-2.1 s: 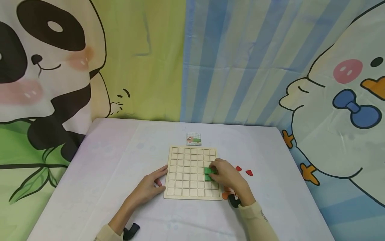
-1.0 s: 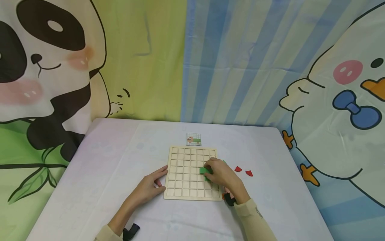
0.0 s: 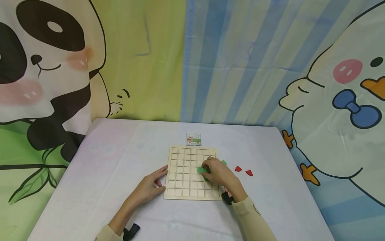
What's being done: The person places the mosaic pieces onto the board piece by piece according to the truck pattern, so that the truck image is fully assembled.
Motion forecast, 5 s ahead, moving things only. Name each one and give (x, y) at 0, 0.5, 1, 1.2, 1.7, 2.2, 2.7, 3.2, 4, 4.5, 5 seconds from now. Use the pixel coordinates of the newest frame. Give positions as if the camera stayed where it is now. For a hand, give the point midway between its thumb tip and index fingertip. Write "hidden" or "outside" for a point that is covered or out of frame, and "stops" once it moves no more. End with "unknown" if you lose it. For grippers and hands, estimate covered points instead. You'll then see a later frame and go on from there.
green square tile: (224, 163) (224, 163) (224, 163) (224, 162) (223, 163) (224, 163) (225, 162) (222, 163) (203, 175) (201, 176) (201, 177)
right hand: (200, 173) (208, 168) (221, 164) (223, 164) (223, 165) (224, 165) (225, 164) (221, 166) (203, 178) stops

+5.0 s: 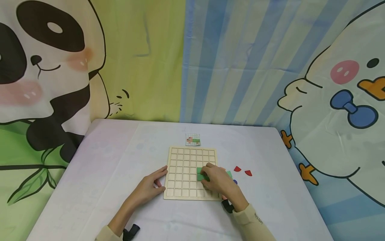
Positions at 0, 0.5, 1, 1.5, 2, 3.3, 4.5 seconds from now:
right hand: (200, 179) (201, 179) (215, 173) (229, 172) stops

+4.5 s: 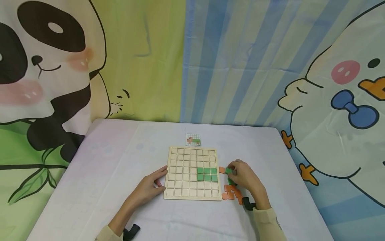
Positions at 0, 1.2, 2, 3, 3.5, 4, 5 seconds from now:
green square tile: (229, 171) (212, 170) (203, 170) (195, 170) stops
right hand: (227, 173) (211, 171) (201, 172) (193, 173) (191, 173) (191, 173) (208, 166)

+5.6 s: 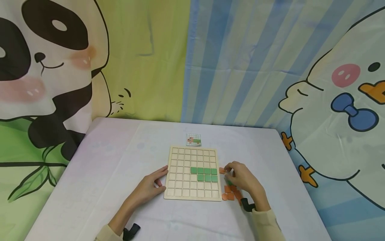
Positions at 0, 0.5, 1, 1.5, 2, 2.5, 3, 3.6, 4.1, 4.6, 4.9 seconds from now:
green square tile: (230, 182) (230, 182) (231, 180) (232, 179) (232, 180) (232, 180) (228, 177) (216, 175) (207, 176) (199, 176) (196, 177)
right hand: (224, 174) (229, 182) (228, 182) (228, 180) (231, 183) (231, 182) (228, 179) (216, 177) (205, 178) (196, 179) (194, 179)

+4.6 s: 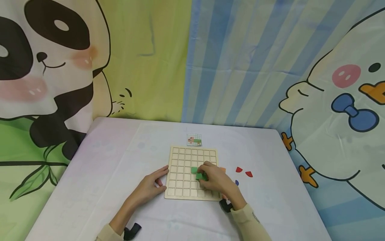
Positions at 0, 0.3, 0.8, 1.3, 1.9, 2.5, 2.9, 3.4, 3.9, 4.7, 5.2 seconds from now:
orange square tile: (223, 170) (223, 170) (223, 170) (223, 170) (223, 170) (223, 170) (223, 170) (222, 170) (223, 170) (220, 168) (212, 171)
right hand: (197, 179) (195, 179) (192, 180) (192, 179) (195, 178) (209, 171) (218, 168) (222, 171) (222, 172) (218, 170) (209, 173)

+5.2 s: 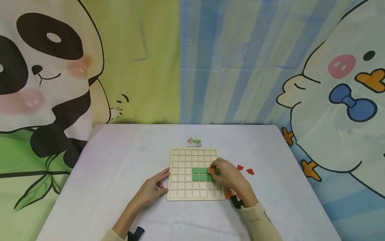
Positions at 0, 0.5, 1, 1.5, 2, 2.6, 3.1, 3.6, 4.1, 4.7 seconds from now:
orange square tile: (212, 171) (200, 174) (192, 176) (189, 178) stops
right hand: (209, 173) (197, 177) (191, 179) (187, 180) (187, 180) (187, 179) (192, 177) (216, 178) (227, 187) (227, 188)

